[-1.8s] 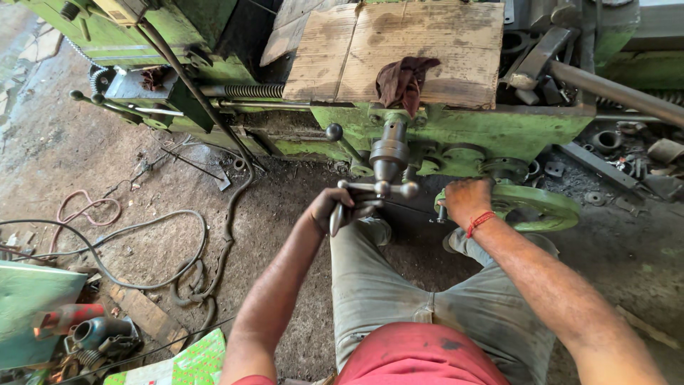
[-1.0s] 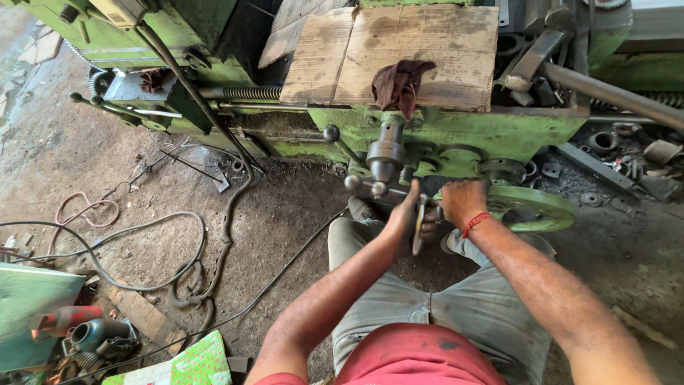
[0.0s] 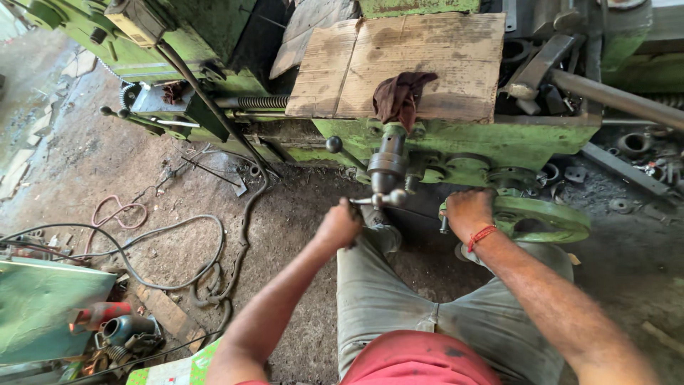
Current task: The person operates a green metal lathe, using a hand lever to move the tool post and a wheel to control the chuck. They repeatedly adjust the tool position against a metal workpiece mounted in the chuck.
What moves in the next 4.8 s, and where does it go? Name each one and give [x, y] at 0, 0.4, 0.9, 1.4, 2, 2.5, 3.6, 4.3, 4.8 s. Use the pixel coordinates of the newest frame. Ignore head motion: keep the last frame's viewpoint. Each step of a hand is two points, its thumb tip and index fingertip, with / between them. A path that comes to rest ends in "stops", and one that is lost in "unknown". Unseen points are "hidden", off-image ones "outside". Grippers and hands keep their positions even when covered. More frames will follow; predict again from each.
steel ball crank handle: [374, 200] [390, 203] [374, 199] [368, 198] [375, 199] [393, 200] [354, 203] [362, 196] [387, 193]
left hand: [357, 212]/[345, 205] [440, 213]/[436, 229] [379, 189]/[373, 206] [349, 206]/[367, 196] [371, 218]/[371, 212] [416, 218]/[424, 213] [309, 192]/[322, 207] [335, 171]/[367, 188] [375, 179]/[389, 178]
right hand: [441, 215]/[457, 209] [444, 211]/[455, 209] [440, 213]/[454, 209] [440, 214]/[455, 207] [387, 203]/[393, 187] [347, 195]/[345, 188] [422, 208]/[423, 204] [393, 203]/[385, 210] [417, 177]/[399, 187]

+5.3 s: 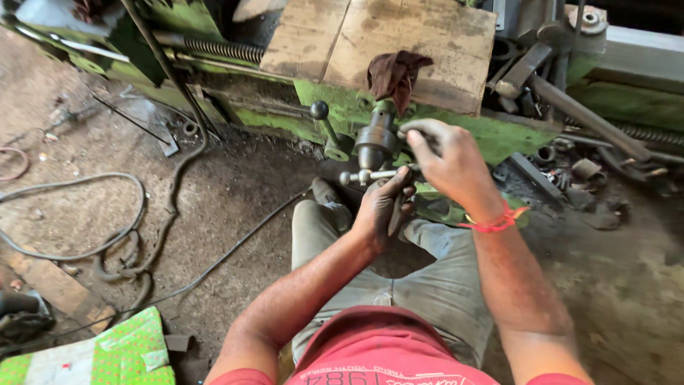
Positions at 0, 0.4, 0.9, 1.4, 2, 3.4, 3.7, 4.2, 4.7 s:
steel ball crank handle: [376, 176] [369, 187] [373, 186] [365, 178] [371, 188] [366, 188] [357, 180] [365, 176] [352, 180]
left hand: [403, 169]/[408, 178] [401, 186]/[416, 186] [411, 198]/[412, 190] [402, 210]/[396, 191] [389, 205]/[381, 187] [339, 187]/[356, 191] [321, 172]/[345, 169] [333, 166]/[351, 158] [326, 169]/[337, 166]
right hand: [412, 135]/[407, 130] [335, 189]/[342, 167] [326, 180]/[341, 169] [336, 161]/[344, 160] [347, 156]/[363, 178] [393, 181]/[374, 185] [393, 177]/[376, 178] [386, 173]/[377, 169] [377, 183]/[368, 184]

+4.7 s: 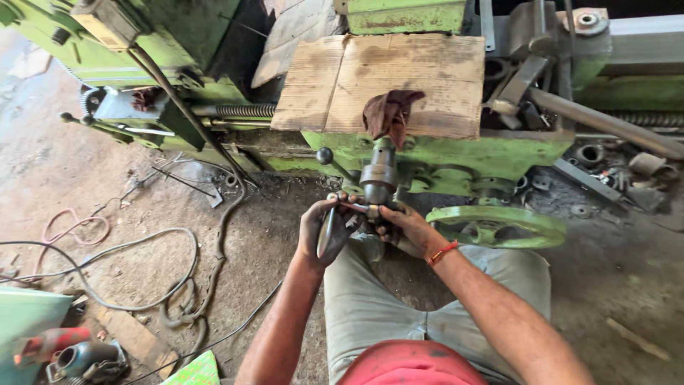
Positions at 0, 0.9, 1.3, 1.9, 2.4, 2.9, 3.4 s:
steel ball crank handle: [359, 209] [369, 204] [367, 201] [378, 215] [396, 208] [396, 212] [393, 219]
left hand: [331, 201]/[341, 198] [367, 197]/[374, 193] [351, 190]/[363, 186] [377, 215]/[390, 208] [391, 207]/[381, 207] [401, 212]/[367, 210] [399, 216]/[363, 205]
right hand: [385, 208]/[377, 209] [391, 209]/[373, 210] [396, 204]/[393, 201] [358, 221]/[370, 226] [405, 232]/[404, 236] [411, 240]/[381, 214] [406, 246]/[386, 217]

